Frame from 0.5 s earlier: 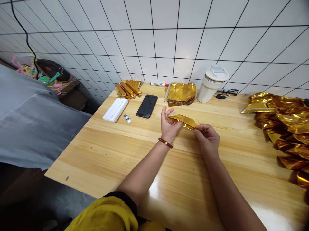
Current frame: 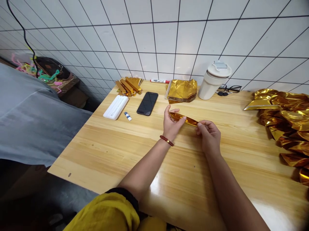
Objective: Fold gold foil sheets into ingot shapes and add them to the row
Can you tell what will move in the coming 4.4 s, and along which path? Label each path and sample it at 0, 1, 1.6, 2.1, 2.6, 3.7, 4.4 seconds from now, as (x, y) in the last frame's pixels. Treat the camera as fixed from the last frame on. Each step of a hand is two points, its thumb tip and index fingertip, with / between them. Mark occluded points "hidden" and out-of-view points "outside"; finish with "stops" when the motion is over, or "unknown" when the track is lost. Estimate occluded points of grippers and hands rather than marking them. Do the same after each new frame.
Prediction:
folded gold foil sheet: (185, 120) (185, 123) (191, 124) (193, 117) stops
left hand: (187, 117)/(171, 104) (176, 116)/(172, 105) (180, 117)/(181, 110) (190, 116)/(183, 119) (189, 115)/(181, 121) (187, 114)/(185, 117) (183, 112)/(183, 113)
right hand: (198, 124)/(199, 124) (197, 127)/(198, 123) (204, 127)/(205, 122) (211, 120)/(209, 121) (204, 120)/(204, 117) (206, 120)/(202, 120) (204, 122)/(200, 119)

